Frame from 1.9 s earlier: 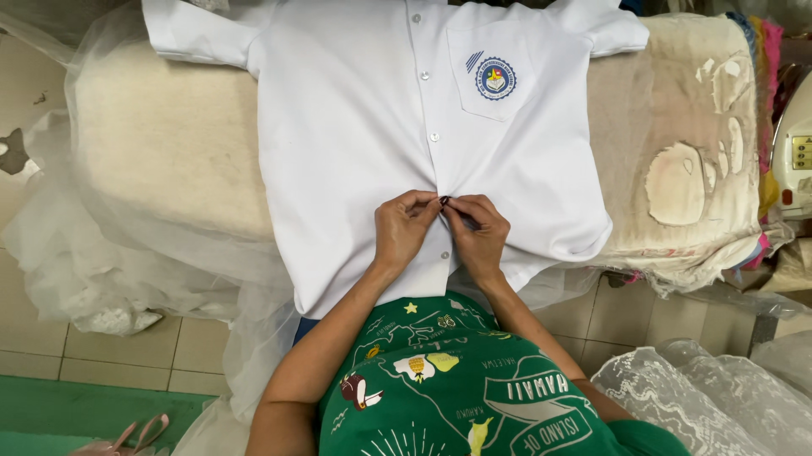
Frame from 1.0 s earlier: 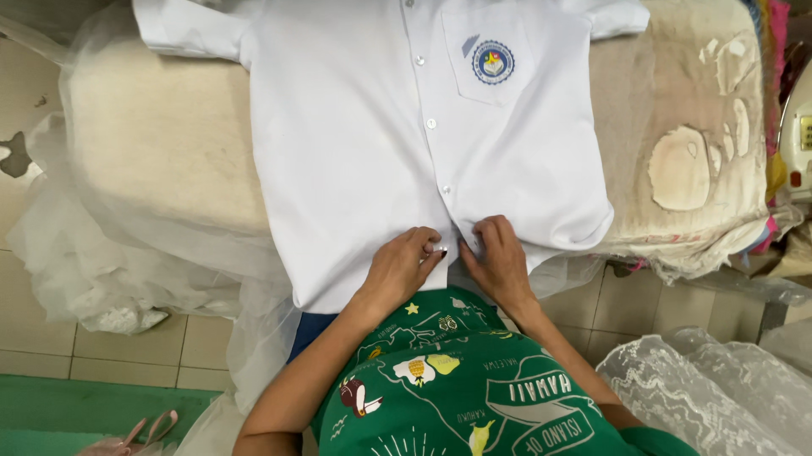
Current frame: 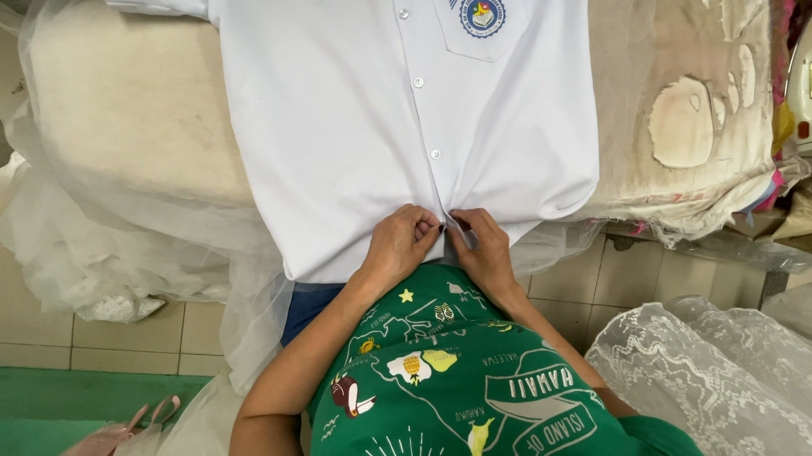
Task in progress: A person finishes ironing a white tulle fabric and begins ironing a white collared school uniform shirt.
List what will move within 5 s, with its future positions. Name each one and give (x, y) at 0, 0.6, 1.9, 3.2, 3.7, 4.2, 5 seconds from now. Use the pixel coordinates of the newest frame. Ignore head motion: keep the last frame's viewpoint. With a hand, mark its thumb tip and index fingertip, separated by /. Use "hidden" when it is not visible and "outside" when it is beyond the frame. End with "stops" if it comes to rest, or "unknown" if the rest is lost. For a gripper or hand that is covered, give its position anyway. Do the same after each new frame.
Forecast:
white collared school uniform shirt: (416, 89) (415, 88) (417, 85) (373, 13) outside outside (447, 92)
left hand: (439, 238)/(435, 236) (446, 236)/(441, 235) (445, 229)/(450, 225) unknown
right hand: (454, 236)/(455, 222) (455, 239)/(453, 228) (452, 229)/(450, 227) (326, 202)/(371, 184) unknown

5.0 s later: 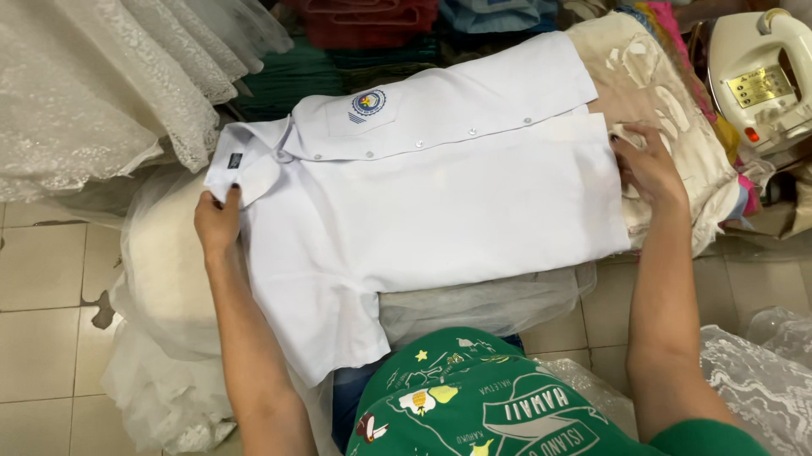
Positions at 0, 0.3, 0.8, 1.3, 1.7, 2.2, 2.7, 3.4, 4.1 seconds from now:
white collared school uniform shirt: (425, 190) (410, 186) (422, 172) (429, 175) (431, 170) (427, 166) (416, 168) (403, 177) (394, 180)
cream and yellow electric iron: (757, 81) (757, 81) (757, 81) (757, 81) (757, 81) (759, 78) (632, 163) (528, 167) (472, 190)
left hand: (237, 185)/(230, 204) (180, 203)/(179, 222) (258, 231)/(215, 216) (253, 238)/(231, 223) (253, 240)/(240, 232) (248, 243)/(237, 234) (254, 241)/(241, 233) (255, 246)/(238, 237) (253, 247)/(237, 240)
right hand: (615, 147)/(623, 133) (561, 98)/(590, 80) (495, 169)/(497, 134) (411, 218)/(416, 174) (591, 120)/(613, 94) (759, 37)/(806, 44) (627, 148)/(655, 138) (519, 157)/(552, 148) (457, 183)/(488, 172)

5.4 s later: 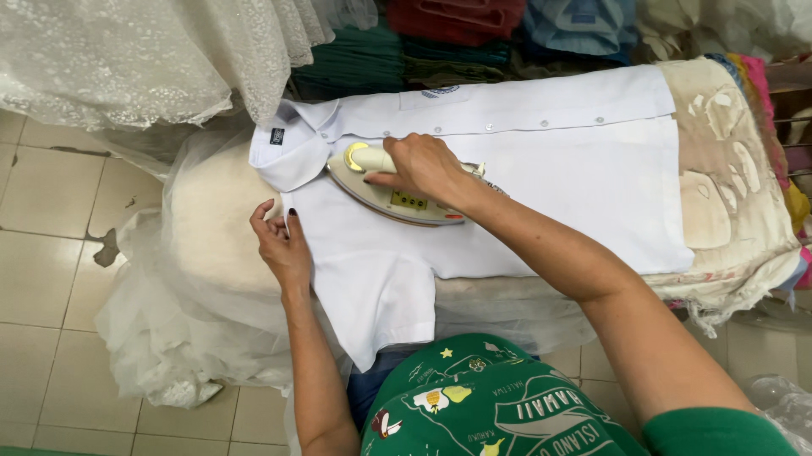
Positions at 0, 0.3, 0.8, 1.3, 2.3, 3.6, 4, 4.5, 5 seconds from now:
white collared school uniform shirt: (476, 171) (476, 176) (476, 176) (476, 176) (482, 175) (464, 183) (464, 181) (466, 183) (470, 184)
cream and yellow electric iron: (400, 185) (375, 199) (400, 211) (356, 206) (388, 178) (554, 189) (503, 194) (549, 186) (608, 195)
left hand: (290, 224)/(270, 213) (283, 246)/(265, 234) (224, 301)/(209, 292) (248, 275)/(244, 262) (285, 229)/(273, 220) (279, 231)/(269, 221) stops
right hand: (370, 188)/(395, 164) (343, 213)/(361, 182) (389, 236)/(392, 204) (320, 215)/(341, 192) (357, 181)/(378, 156) (538, 184)/(573, 176) (484, 187)/(515, 170) (537, 169)/(567, 168) (605, 180)/(638, 187)

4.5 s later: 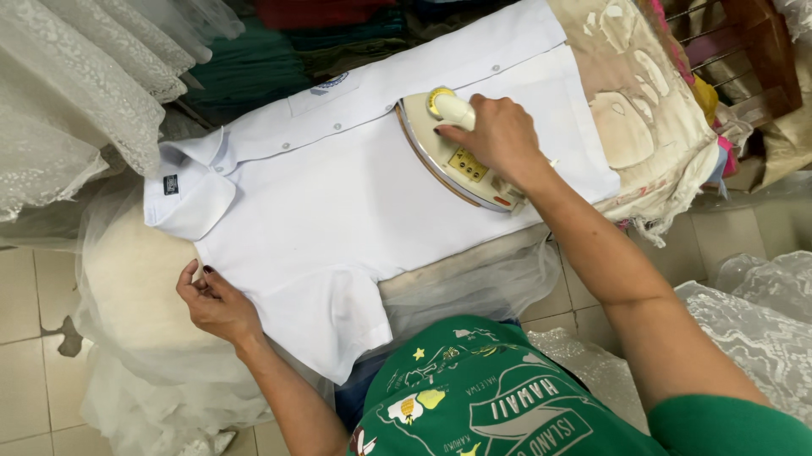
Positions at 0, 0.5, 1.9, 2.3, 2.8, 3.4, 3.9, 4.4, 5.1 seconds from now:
cream and yellow electric iron: (462, 149) (523, 140) (595, 128) (590, 106) (522, 133) (581, 163) (512, 183) (442, 206) (351, 164)
right hand: (445, 136)/(475, 125) (515, 126)/(550, 123) (595, 99)/(635, 119) (585, 74)/(627, 85) (513, 141)/(539, 120) (591, 192)/(581, 151) (529, 221)/(513, 183) (457, 253)/(449, 216) (340, 191)/(360, 153)

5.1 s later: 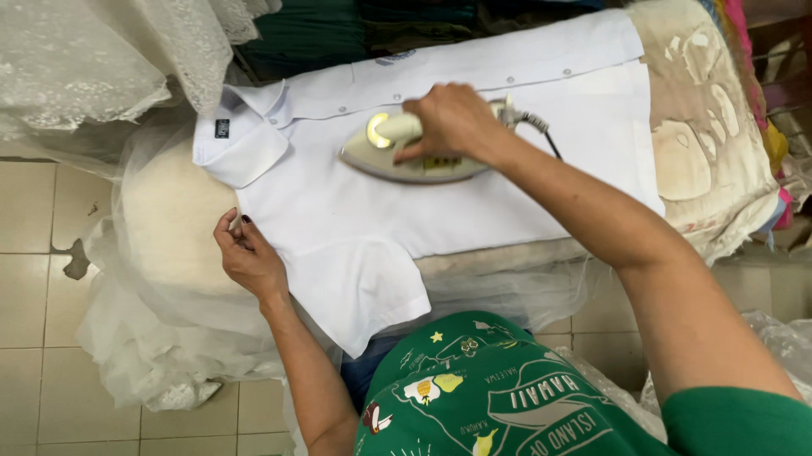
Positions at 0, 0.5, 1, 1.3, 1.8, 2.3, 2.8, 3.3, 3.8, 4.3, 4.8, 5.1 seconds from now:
white collared school uniform shirt: (431, 158) (443, 156) (443, 156) (443, 156) (443, 156) (443, 156) (437, 157) (439, 159) (433, 159) (457, 203) (451, 217) (449, 212)
cream and yellow electric iron: (419, 147) (357, 172) (544, 170) (650, 152) outside (805, 89) (811, 99) stops
left hand: (243, 232)/(235, 221) (242, 238)/(227, 230) (256, 241)/(234, 230) (257, 241)/(235, 230) (246, 241)/(225, 234) (238, 248)/(223, 243) (246, 259)/(239, 249) (255, 222)/(242, 249) (258, 265)/(260, 258) (238, 362)/(229, 324) (186, 280)/(180, 284) (220, 224)/(210, 231)
right hand: (396, 171)/(423, 138) (327, 193)/(347, 152) (515, 162)/(548, 158) (637, 132)/(683, 146) outside (790, 46)/outside (604, 185)/(627, 162) (609, 204)/(637, 199) (629, 212)/(659, 210) (737, 314)/(754, 288) (581, 213)/(601, 177) (541, 161)/(554, 126)

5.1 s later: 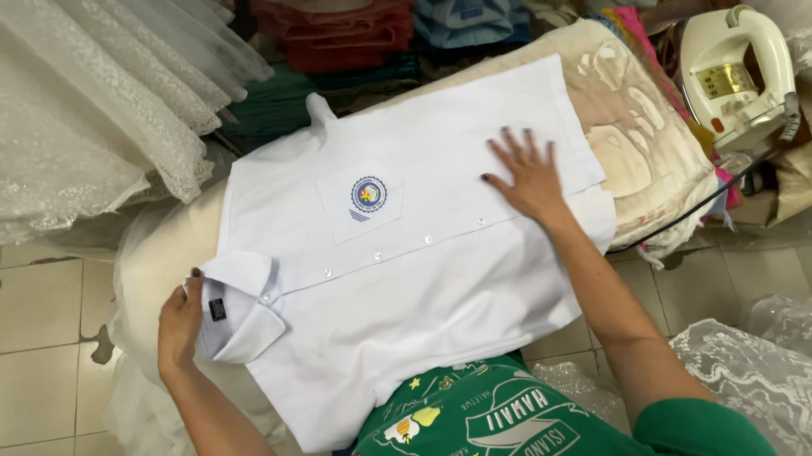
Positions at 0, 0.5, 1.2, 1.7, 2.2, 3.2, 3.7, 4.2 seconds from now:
cream and yellow electric iron: (733, 76) (626, 98) (470, 129) (421, 134) (385, 124) (510, 141) (558, 152) (542, 150)
left hand: (203, 284)/(200, 293) (206, 309)/(203, 296) (212, 297)/(210, 291) (217, 298)/(210, 289) (214, 301)/(213, 298) (209, 301)/(206, 298) stops

